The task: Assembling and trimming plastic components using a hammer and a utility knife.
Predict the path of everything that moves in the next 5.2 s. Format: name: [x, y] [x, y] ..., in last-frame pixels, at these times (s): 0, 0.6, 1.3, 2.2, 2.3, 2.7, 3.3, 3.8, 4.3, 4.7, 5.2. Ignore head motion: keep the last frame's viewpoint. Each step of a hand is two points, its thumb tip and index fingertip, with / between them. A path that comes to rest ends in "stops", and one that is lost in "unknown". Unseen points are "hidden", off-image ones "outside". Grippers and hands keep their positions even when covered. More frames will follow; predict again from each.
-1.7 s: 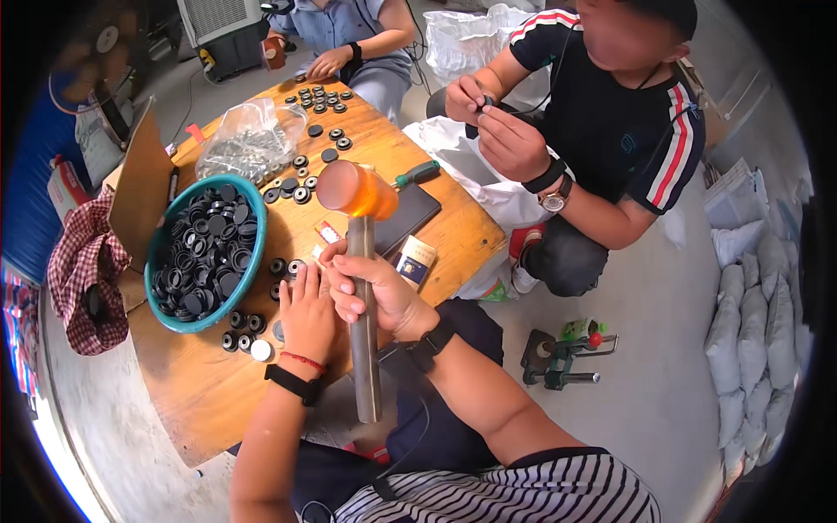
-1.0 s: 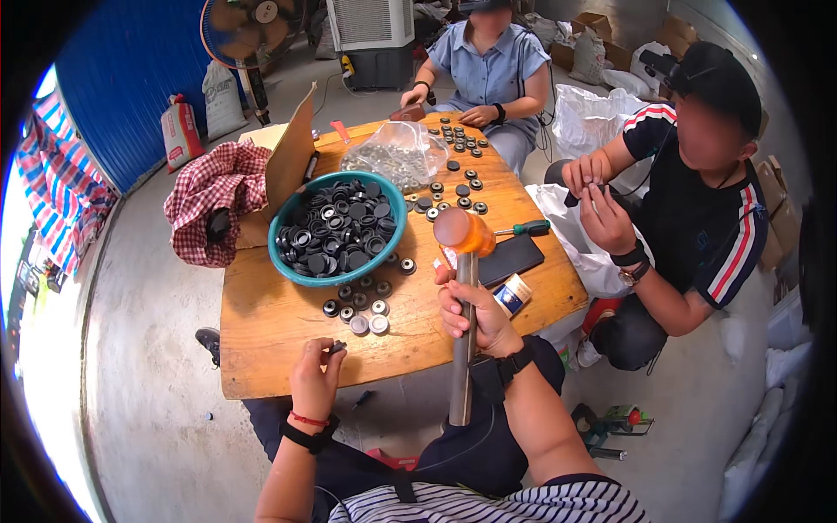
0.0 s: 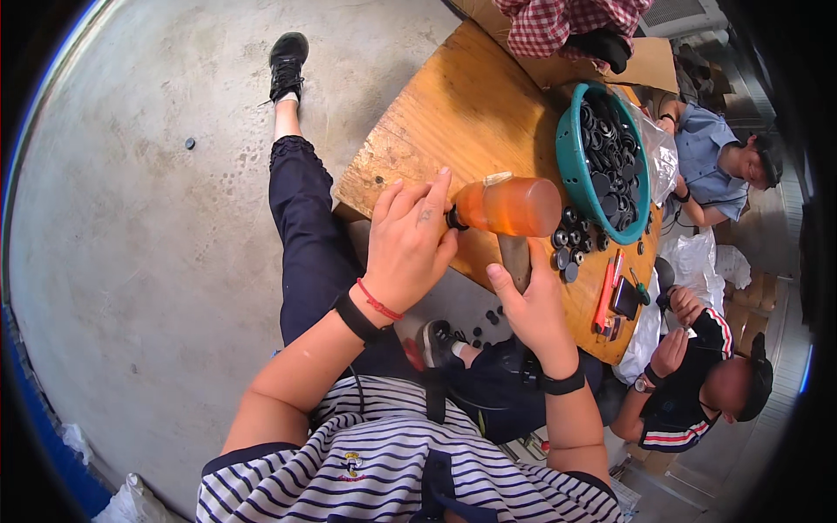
orange-headed mallet: [510, 229] [522, 231] [456, 208] [580, 330] [568, 307] [515, 220] [528, 224] [543, 265] [578, 346] [527, 272] [508, 248]
black cap with metal insert: [454, 217] [487, 158] stops
black cap with metal insert: hidden hidden hidden hidden [471, 223] [445, 209] [422, 211] [432, 214] [470, 172] stops
left hand: [444, 235]/[443, 169] [418, 231]/[405, 149] [414, 229]/[403, 162] [491, 243]/[511, 228] [464, 223]/[481, 207] [443, 220]/[457, 176] [407, 245]/[392, 166] [422, 231]/[425, 196] [531, 240]/[542, 218] [427, 243]/[429, 190] [427, 225]/[420, 176]
right hand: [493, 268]/[514, 237] [485, 269]/[508, 236] [451, 255]/[474, 237] [554, 341]/[557, 327] [538, 326]/[542, 310] [503, 258]/[510, 242] [496, 264]/[514, 227] [520, 299]/[531, 264] [569, 358]/[558, 341] [516, 308]/[521, 275] [502, 300]/[513, 267]

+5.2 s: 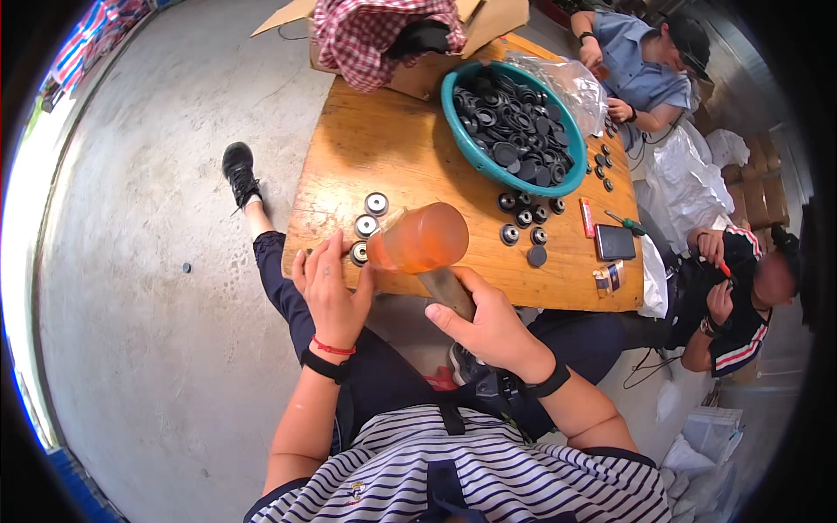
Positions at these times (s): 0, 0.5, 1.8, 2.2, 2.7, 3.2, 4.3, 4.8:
orange-headed mallet: [429, 261] [700, 385] [627, 343] [590, 337] [536, 323] [435, 266] [623, 315] [546, 300]
black cap with metal insert: [360, 252] [321, 248] [353, 242] [356, 208] stops
black cap with metal insert: [510, 234] [510, 234] [510, 234] [505, 231] [379, 255] hidden [349, 229] [349, 229]
black cap with metal insert: [539, 235] [539, 235] [539, 235] [539, 235] [539, 235] [539, 235] [537, 233] [465, 248]
left hand: [368, 270]/[338, 235] [322, 257]/[310, 235] [356, 251]/[348, 230] [502, 265]/[510, 234] [392, 276]/[392, 254] [405, 286]/[357, 224] [550, 277]/[557, 254] [409, 281]/[414, 255]
right hand: [439, 310]/[447, 275] [691, 365]/[692, 370] [604, 347]/[616, 339] [568, 354]/[573, 355] [526, 348]/[522, 346] [438, 291]/[455, 276] [628, 323]/[598, 323] [547, 314]/[525, 316]

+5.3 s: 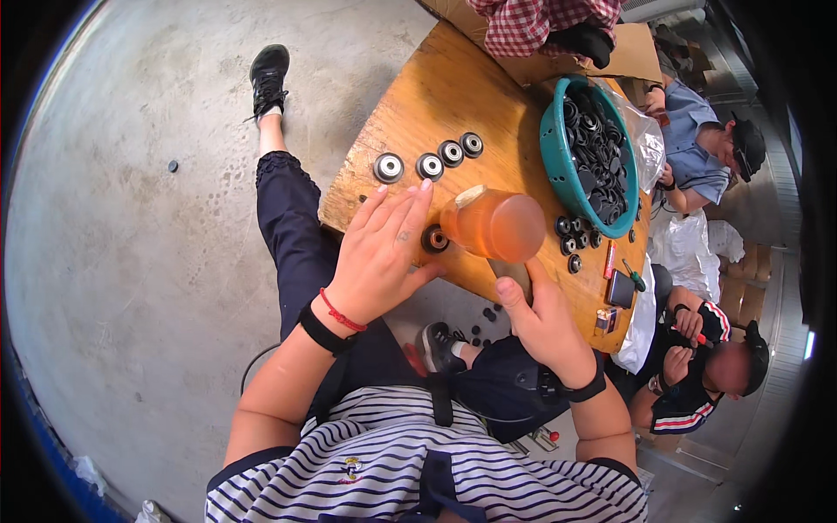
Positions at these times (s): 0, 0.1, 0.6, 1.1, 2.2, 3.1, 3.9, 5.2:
orange-headed mallet: [500, 245] [554, 270] [541, 302] [571, 357] [566, 264] [589, 353] [495, 259] [573, 363]
black cap with metal insert: [435, 238] [435, 238] [427, 218] [472, 179] stops
black cap with metal insert: hidden hidden hidden hidden hidden hidden [428, 240] [449, 196]
left hand: [436, 269]/[428, 183] [435, 272]/[430, 185] [419, 236]/[423, 182] [541, 252]/[555, 227] [422, 270]/[388, 188] [568, 274]/[584, 257] [425, 259]/[420, 200] [541, 302]/[566, 272]
right hand: [503, 287]/[509, 274] [522, 299]/[524, 273] [534, 327]/[513, 321] [573, 372]/[548, 368] [527, 294]/[517, 272] [592, 364]/[564, 358] [501, 297]/[496, 288] [571, 386]/[546, 375]

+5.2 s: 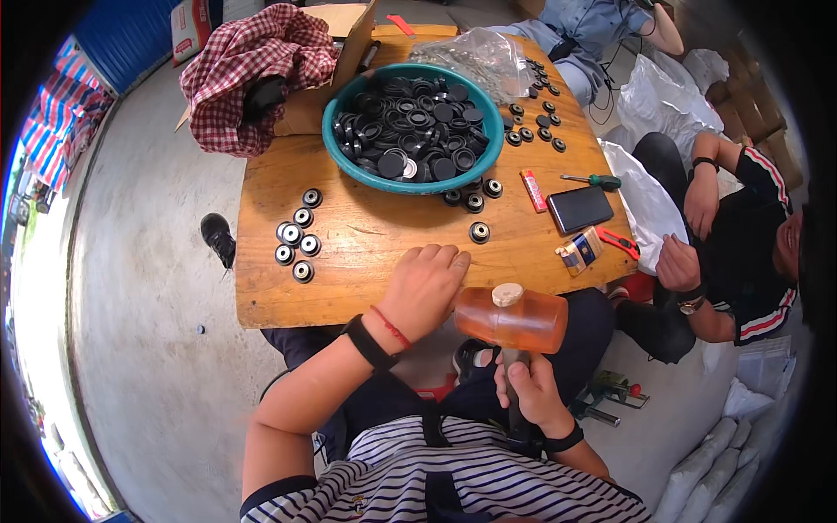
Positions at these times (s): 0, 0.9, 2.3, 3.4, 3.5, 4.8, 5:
orange-headed mallet: [513, 336] [358, 308] [507, 322] [364, 273] [350, 287] [443, 320] [361, 297]
left hand: [452, 294]/[456, 252] [331, 328]/[295, 282] [460, 250]/[462, 220] [314, 328]/[266, 288] [315, 326]/[266, 287] [346, 333]/[334, 299] [328, 326]/[282, 289]
right hand: [511, 364]/[495, 361] [360, 336]/[383, 318] [508, 342]/[489, 351] [329, 319]/[357, 298] [332, 322]/[361, 299] [446, 344]/[444, 342] [360, 329]/[381, 319]

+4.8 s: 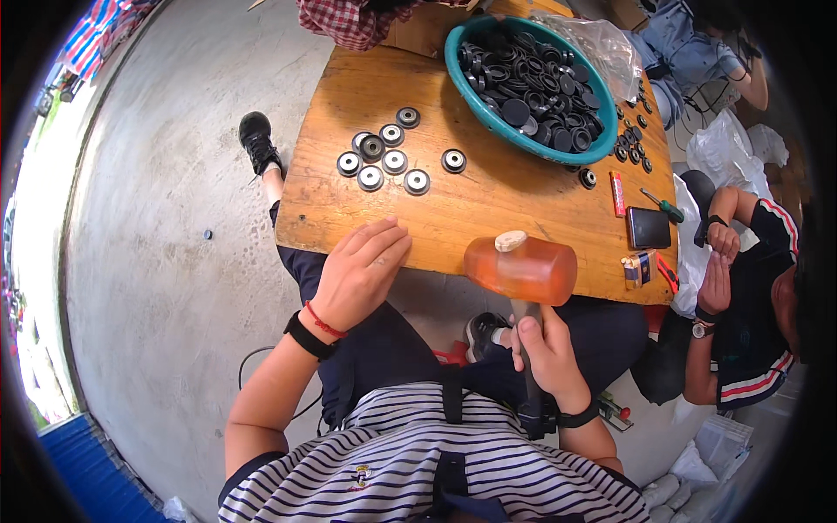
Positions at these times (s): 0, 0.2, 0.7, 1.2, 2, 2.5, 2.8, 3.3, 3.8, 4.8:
orange-headed mallet: [523, 290] [449, 240] [423, 252] [538, 325] [569, 330] [442, 244] [452, 246] [585, 332] [471, 258] [530, 225]
black cap with metal insert: hidden hidden hidden hidden hidden [375, 236] [371, 234] [348, 192] stops
black cap with metal insert: hidden hidden hidden hidden [517, 193] [517, 193] [517, 193] [517, 193] [517, 193] [387, 239]
left hand: [404, 273]/[407, 232] [386, 260]/[351, 204] [398, 267]/[342, 205] [440, 218]/[458, 184] [454, 274]/[472, 248] [384, 270]/[335, 213] [380, 253]/[356, 213] [528, 226]/[526, 193] [394, 260]/[370, 205] [394, 249]/[378, 226]
right hand: [526, 317]/[511, 312] [445, 276]/[458, 270] [423, 282]/[451, 265] [541, 349]/[520, 346] [568, 356]/[545, 339] [423, 289]/[441, 264] [447, 275]/[453, 285] [586, 350]/[560, 352] [474, 293]/[473, 290] [528, 244]/[542, 218]

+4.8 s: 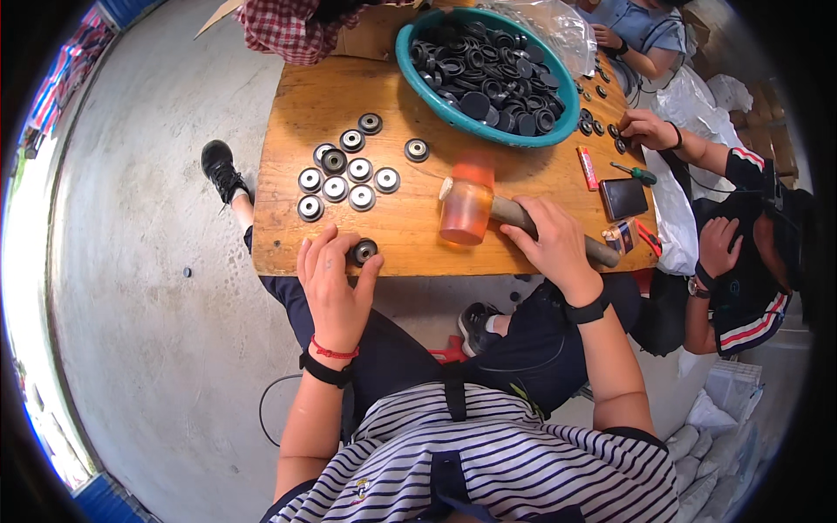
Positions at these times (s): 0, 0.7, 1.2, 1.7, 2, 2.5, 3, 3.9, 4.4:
red utility knife: [649, 238] [634, 232] [595, 303] [533, 353] [524, 364] [508, 323] [520, 362] [536, 364] [523, 350]
black cap with metal insert: [364, 251] [450, 279] [485, 318] [484, 356] [481, 357] [488, 384] [483, 360] [491, 377] [503, 403]
left hand: [373, 260]/[353, 241] [438, 284]/[434, 272] [496, 324]/[495, 311] [502, 368]/[501, 360] [493, 362]/[495, 371] [494, 376]/[496, 388] [494, 361]/[498, 375] [504, 388]/[502, 394] [512, 416]/[514, 415]
right hand: [505, 231]/[515, 203] [641, 242]/[643, 229] [596, 322]/[586, 290] [525, 367]/[522, 336] [517, 376]/[514, 343] [500, 344]/[509, 317] [506, 375]/[514, 338] [526, 377]/[520, 343] [515, 363]/[509, 337]

